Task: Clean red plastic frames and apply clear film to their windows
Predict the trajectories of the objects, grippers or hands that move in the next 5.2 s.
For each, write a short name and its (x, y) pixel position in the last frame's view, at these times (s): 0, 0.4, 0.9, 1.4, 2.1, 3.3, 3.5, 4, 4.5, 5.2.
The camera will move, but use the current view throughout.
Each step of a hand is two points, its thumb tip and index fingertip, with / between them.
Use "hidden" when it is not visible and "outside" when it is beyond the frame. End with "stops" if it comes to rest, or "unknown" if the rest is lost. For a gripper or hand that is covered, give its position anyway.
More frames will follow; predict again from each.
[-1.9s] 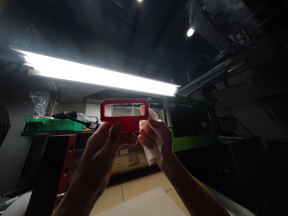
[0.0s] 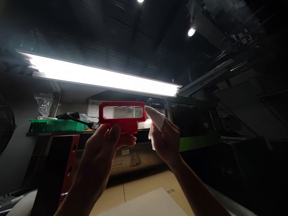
red plastic window frame: (122, 116) (122, 116) (122, 117) (122, 119) (124, 121) outside hidden outside outside outside
white wiping cloth: (154, 122) (151, 132) (150, 127) (142, 132) (140, 123) outside outside outside outside outside
right hand: (152, 126)/(142, 113) (151, 136)/(137, 128) (150, 132)/(137, 126) (145, 135)/(137, 138) (141, 128)/(133, 124) outside outside outside outside outside

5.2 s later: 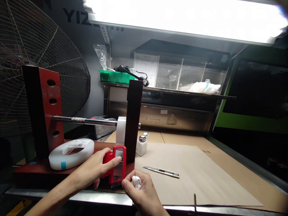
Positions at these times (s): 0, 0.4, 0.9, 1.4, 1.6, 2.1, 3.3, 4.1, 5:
red plastic window frame: (116, 164) (116, 164) (116, 163) (115, 165) (114, 165) (113, 166) (125, 177) (115, 171) (100, 159)
white wiping cloth: (136, 182) (136, 182) (159, 194) (161, 168) (162, 155) (139, 150) (164, 168) (132, 187) (130, 161)
metal utility knife: (162, 172) (162, 172) (162, 172) (158, 171) (154, 153) (132, 144) hidden (174, 170) (174, 170)
left hand: (123, 157)/(115, 161) (123, 157)/(116, 160) (124, 156)/(116, 162) (122, 155)/(114, 161) (118, 149)/(112, 161) (118, 152)/(111, 162) (120, 168)/(118, 179) unknown
right hand: (121, 183)/(126, 188) (122, 181)/(126, 188) (133, 192)/(117, 174) (162, 172)/(161, 171) (157, 156)/(154, 153) (141, 145)/(136, 147) (148, 163)/(146, 166) (126, 189)/(123, 187) (118, 145)/(120, 150)

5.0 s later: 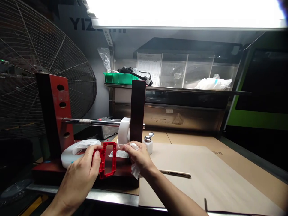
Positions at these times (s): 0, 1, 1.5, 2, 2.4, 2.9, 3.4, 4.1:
red plastic window frame: (106, 160) (121, 163) (122, 163) (122, 162) (122, 163) (120, 162) (118, 162) (115, 166)
white wiping cloth: (135, 162) (140, 180) (145, 179) (131, 184) (134, 178) (148, 161) (170, 167) hidden
metal utility knife: (175, 173) (175, 173) (175, 173) (175, 173) (175, 173) (175, 173) (168, 172) (138, 145)
left hand: (99, 151)/(102, 149) (124, 154)/(117, 153) (125, 154)/(116, 153) (120, 151)/(117, 155) (120, 151)/(116, 155) (115, 149)/(115, 152) (125, 148)/(114, 154) (122, 150)/(110, 157)
right hand: (122, 145)/(125, 151) (125, 182)/(130, 189) (130, 179)/(133, 180) (128, 194)/(118, 181) (133, 181)/(123, 152) (143, 164)/(137, 155) (172, 170)/(171, 172) (141, 145)/(141, 149)

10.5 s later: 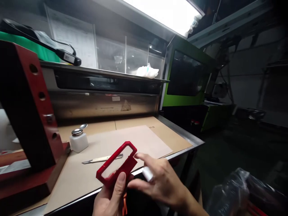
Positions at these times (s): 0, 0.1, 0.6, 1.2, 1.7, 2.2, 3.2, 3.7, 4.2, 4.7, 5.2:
red plastic window frame: (118, 164) (112, 155) (98, 121) (85, 114) (79, 101) (77, 99) (74, 99) (76, 108) (74, 108) (96, 59) outside
white wiping cloth: (148, 174) (154, 153) (143, 114) (127, 115) (110, 134) (106, 131) (128, 107) (119, 105) (120, 107) (123, 108) (125, 86)
left hand: (120, 169)/(122, 165) (118, 162)/(120, 159) (102, 131)/(106, 135) (96, 124)/(102, 127) (88, 110)/(102, 108) (86, 107)/(97, 101) (77, 111)/(82, 107) (80, 120)/(77, 120) (86, 119)/(89, 124) (94, 68)/(112, 75) unknown
right hand: (131, 176)/(134, 161) (135, 154)/(136, 149) (120, 102)/(125, 103) (109, 107)/(110, 109) (96, 120)/(94, 123) (99, 116)/(88, 116) (102, 73)/(107, 86) unknown

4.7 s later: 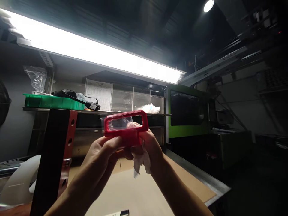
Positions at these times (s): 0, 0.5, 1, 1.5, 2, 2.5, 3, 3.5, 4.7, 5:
red plastic window frame: (126, 127) (133, 106) (129, 99) (128, 100) (126, 102) (124, 104) (111, 102) (92, 135) (99, 165) (104, 178)
white wiping cloth: (141, 158) (143, 142) (139, 135) (138, 134) (139, 130) (141, 132) (139, 137) (126, 186) (120, 215) (123, 207)
left hand: (126, 135)/(134, 134) (137, 114)/(143, 113) (131, 109)/(137, 105) (132, 110)/(137, 107) (127, 111)/(132, 109) (126, 111)/(131, 109) (116, 111)/(118, 112) (96, 144)/(96, 145) (102, 172)/(105, 170) (108, 186)/(112, 178)
right hand: (131, 127)/(135, 137) (136, 108)/(136, 121) (131, 100)/(137, 118) (129, 112)/(138, 120) (132, 111)/(135, 110) (131, 114)/(127, 110) (140, 120)/(130, 117) (114, 165)/(126, 167) (122, 185)/(119, 200) (131, 180)/(125, 177)

